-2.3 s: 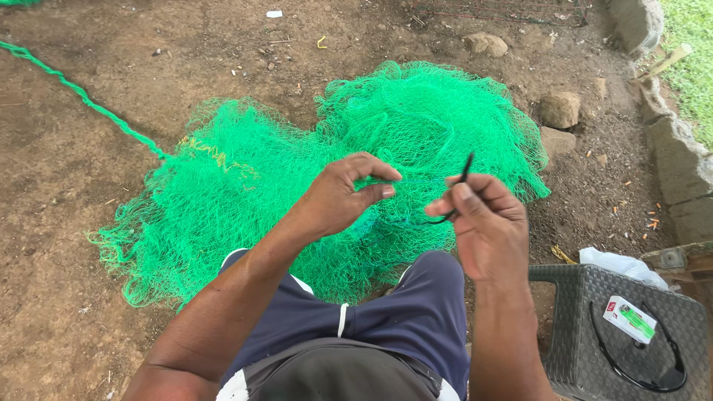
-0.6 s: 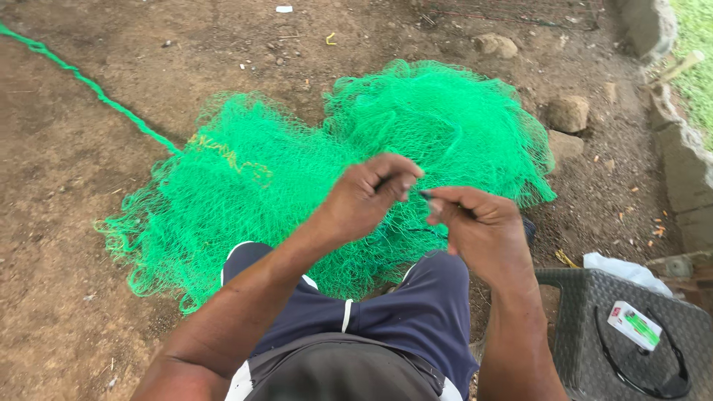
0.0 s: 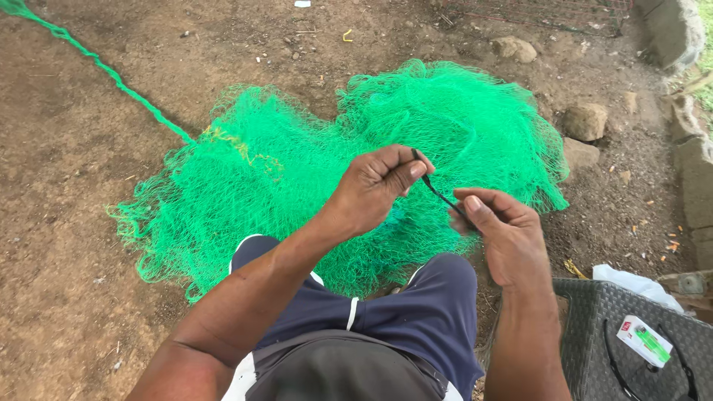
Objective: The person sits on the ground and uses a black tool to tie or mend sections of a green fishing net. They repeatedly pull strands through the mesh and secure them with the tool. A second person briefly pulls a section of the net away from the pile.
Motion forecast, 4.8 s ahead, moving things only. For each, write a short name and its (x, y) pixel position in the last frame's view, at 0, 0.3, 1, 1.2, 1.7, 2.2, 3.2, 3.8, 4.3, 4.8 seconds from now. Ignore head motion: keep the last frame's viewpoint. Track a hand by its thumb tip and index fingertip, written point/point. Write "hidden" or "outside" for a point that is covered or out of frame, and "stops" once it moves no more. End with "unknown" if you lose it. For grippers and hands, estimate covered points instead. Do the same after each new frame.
green fishing net: (325, 173) (330, 170) (320, 168) (320, 165) (330, 158) (322, 169) (318, 172) (327, 170) (328, 173) (324, 175)
black cord with stiff needle tip: (435, 190) (435, 187) (530, 163) (535, 163) (531, 156) (490, 156) (453, 163) (441, 169) (430, 168) (453, 171)
left hand: (420, 167)/(428, 169) (435, 178)/(441, 180) (409, 178)/(409, 168) (410, 180)/(413, 172) (420, 177)/(422, 165) (414, 154)/(417, 158) (407, 154)/(411, 158) (424, 176)/(429, 171) (427, 175)/(434, 170) (421, 189)/(426, 167)
right hand: (471, 198)/(462, 190) (434, 198)/(433, 185) (531, 181)/(523, 170) (539, 176)/(530, 171) (531, 175)/(518, 171) (491, 169)/(487, 170) (455, 170)/(454, 164) (451, 177)/(445, 169) (427, 184)/(430, 162) (460, 172)/(454, 169)

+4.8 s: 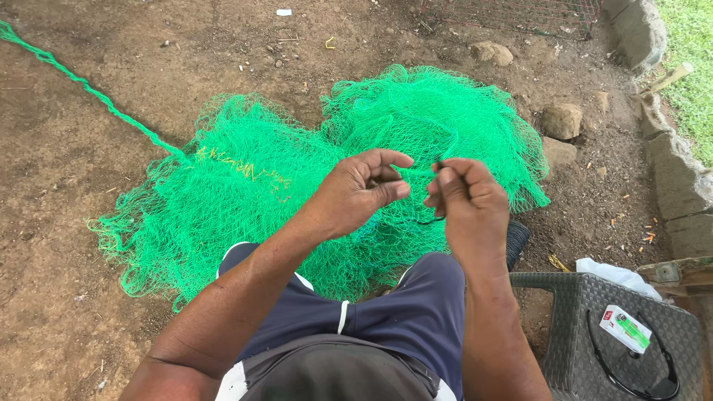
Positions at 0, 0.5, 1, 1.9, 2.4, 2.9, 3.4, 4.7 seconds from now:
green fishing net: (312, 176) (311, 177) (289, 181) (322, 164) (327, 166) (324, 156) (333, 161) (316, 170)
black cord with stiff needle tip: (438, 169) (453, 169) (447, 171) (418, 187) (411, 187) (398, 183) (404, 188) (413, 196)
left hand: (407, 187)/(412, 166) (393, 201)/(394, 197) (382, 201)/(378, 197) (382, 182)/(386, 185) (402, 189)/(408, 182) (377, 162)/(390, 164) (403, 183)/(412, 185) (394, 188)/(395, 181)
right hand: (444, 170)/(439, 167) (457, 174)/(446, 174) (450, 176)/(445, 174) (424, 194)/(420, 189) (417, 191)/(411, 194) (434, 199)/(422, 200) (406, 203)/(401, 183) (417, 202)/(413, 191)

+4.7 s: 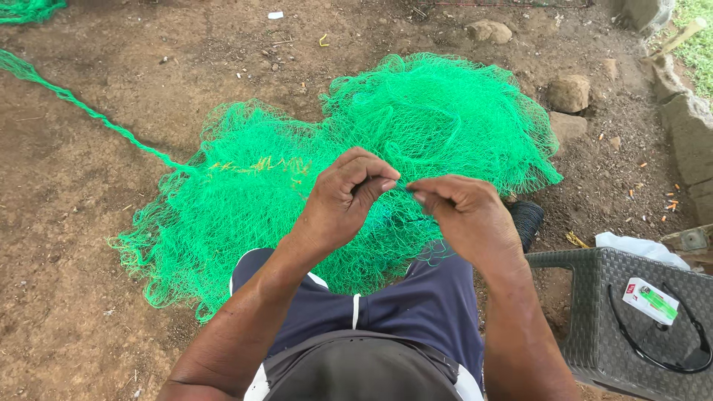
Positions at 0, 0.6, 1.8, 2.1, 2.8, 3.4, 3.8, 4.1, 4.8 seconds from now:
green fishing net: (310, 173) (292, 176) (314, 172) (307, 172) (309, 172) (308, 174) (315, 174) (295, 176) (306, 173)
black cord with stiff needle tip: (411, 189) (395, 178) (473, 149) (466, 151) (416, 180) (404, 187) (409, 183) (396, 179) (434, 160)
left hand: (391, 184)/(391, 176) (374, 149)/(383, 146) (396, 208)/(394, 173) (391, 186)/(394, 180) (390, 178)/(393, 174) (388, 173)/(399, 168) (405, 189)/(414, 177) (374, 151)/(383, 156) (387, 177)/(387, 157)
right hand: (416, 196)/(411, 184) (431, 185)/(419, 180) (474, 161)/(464, 160) (468, 163)/(457, 160) (425, 187)/(423, 178) (415, 190)/(405, 186) (420, 183)/(419, 182) (440, 183)/(432, 181) (445, 173)/(436, 171)

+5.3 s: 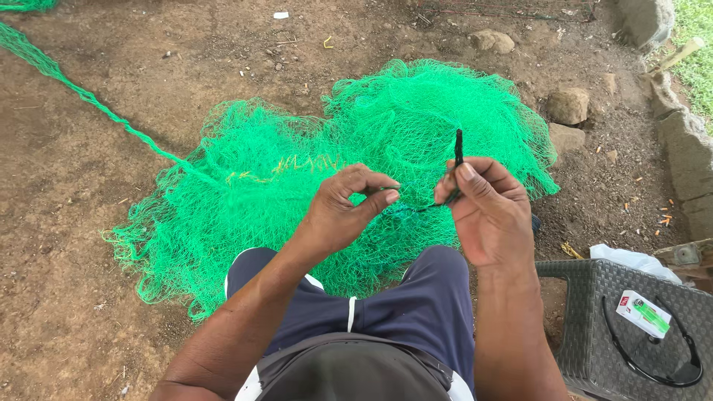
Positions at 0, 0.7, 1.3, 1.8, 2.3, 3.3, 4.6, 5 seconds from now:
green fishing net: (315, 175) (289, 178) (292, 177) (293, 179) (296, 175) (297, 174) (310, 175) (271, 184)
black cord with stiff needle tip: (459, 156) (447, 164) (446, 157) (441, 163) (416, 190) (395, 189) (479, 158) (461, 163)
left hand: (395, 199)/(394, 188) (376, 170)/(368, 179) (375, 172)/(380, 177) (383, 176)/(382, 179) (374, 182)/(386, 168) (369, 161)/(378, 166) (369, 200)/(365, 195) (362, 182)/(340, 194)
right hand: (469, 172)/(463, 167) (456, 177)/(448, 174) (458, 167)/(450, 169) (448, 173)/(446, 168) (424, 196)/(421, 187) (435, 199)/(425, 191) (475, 172)/(474, 166) (459, 175)/(452, 176)

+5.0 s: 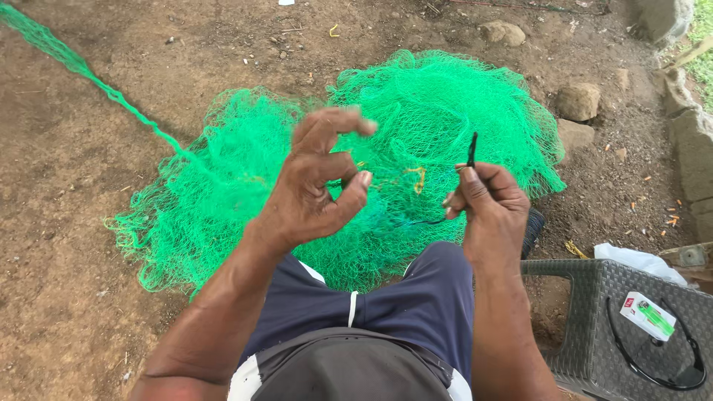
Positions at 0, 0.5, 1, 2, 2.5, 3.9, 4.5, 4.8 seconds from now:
green fishing net: (278, 176) (300, 170) (314, 168) (314, 168) (314, 168) (304, 168) (322, 164) (330, 162)
black cord with stiff needle tip: (471, 158) (498, 153) (492, 154) (465, 154) (433, 169) (404, 170) (413, 195) (421, 201)
left hand: (371, 176)/(349, 187) (375, 174)/(356, 167) (395, 191)/(396, 182) (388, 165)/(400, 159) (397, 174)/(400, 173) (377, 139)/(391, 144) (405, 177)/(414, 176) (412, 195)/(418, 191)
right hand: (469, 171)/(462, 172) (492, 167)/(484, 164) (486, 168)/(478, 164) (467, 164)/(460, 157) (440, 176)/(436, 162) (440, 204)/(432, 187) (449, 198)/(441, 178) (416, 208)/(410, 191)

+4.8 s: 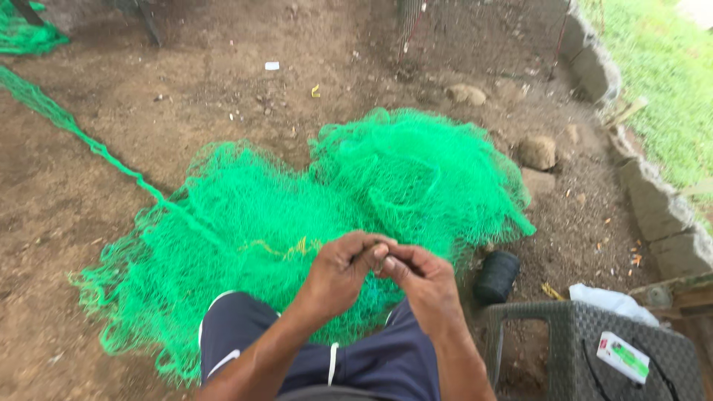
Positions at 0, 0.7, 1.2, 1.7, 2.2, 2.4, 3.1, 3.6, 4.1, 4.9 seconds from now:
green fishing net: (306, 221) (302, 214) (299, 221) (292, 223) (289, 224) (292, 224) (287, 229) stops
black cord with stiff needle tip: (392, 255) (388, 252) (403, 230) (418, 212) (406, 216) (405, 217) (385, 235) (387, 240) (388, 238) (409, 237)
left hand: (383, 250)/(389, 246) (383, 248)/(392, 244) (377, 251)/(379, 234) (356, 232)/(357, 229) (350, 214)/(358, 210) (362, 227)/(369, 220) (355, 224)/(363, 221) (376, 237)/(382, 232) (374, 230)/(383, 224) (374, 246)/(380, 227)
right hand: (388, 261)/(382, 245) (391, 257)/(384, 246) (412, 241)/(402, 239) (425, 222)/(417, 215) (414, 227)/(409, 214) (411, 225)/(409, 213) (399, 241)/(392, 234) (397, 247)/(394, 238) (402, 248)/(401, 235) (409, 246)/(408, 234)

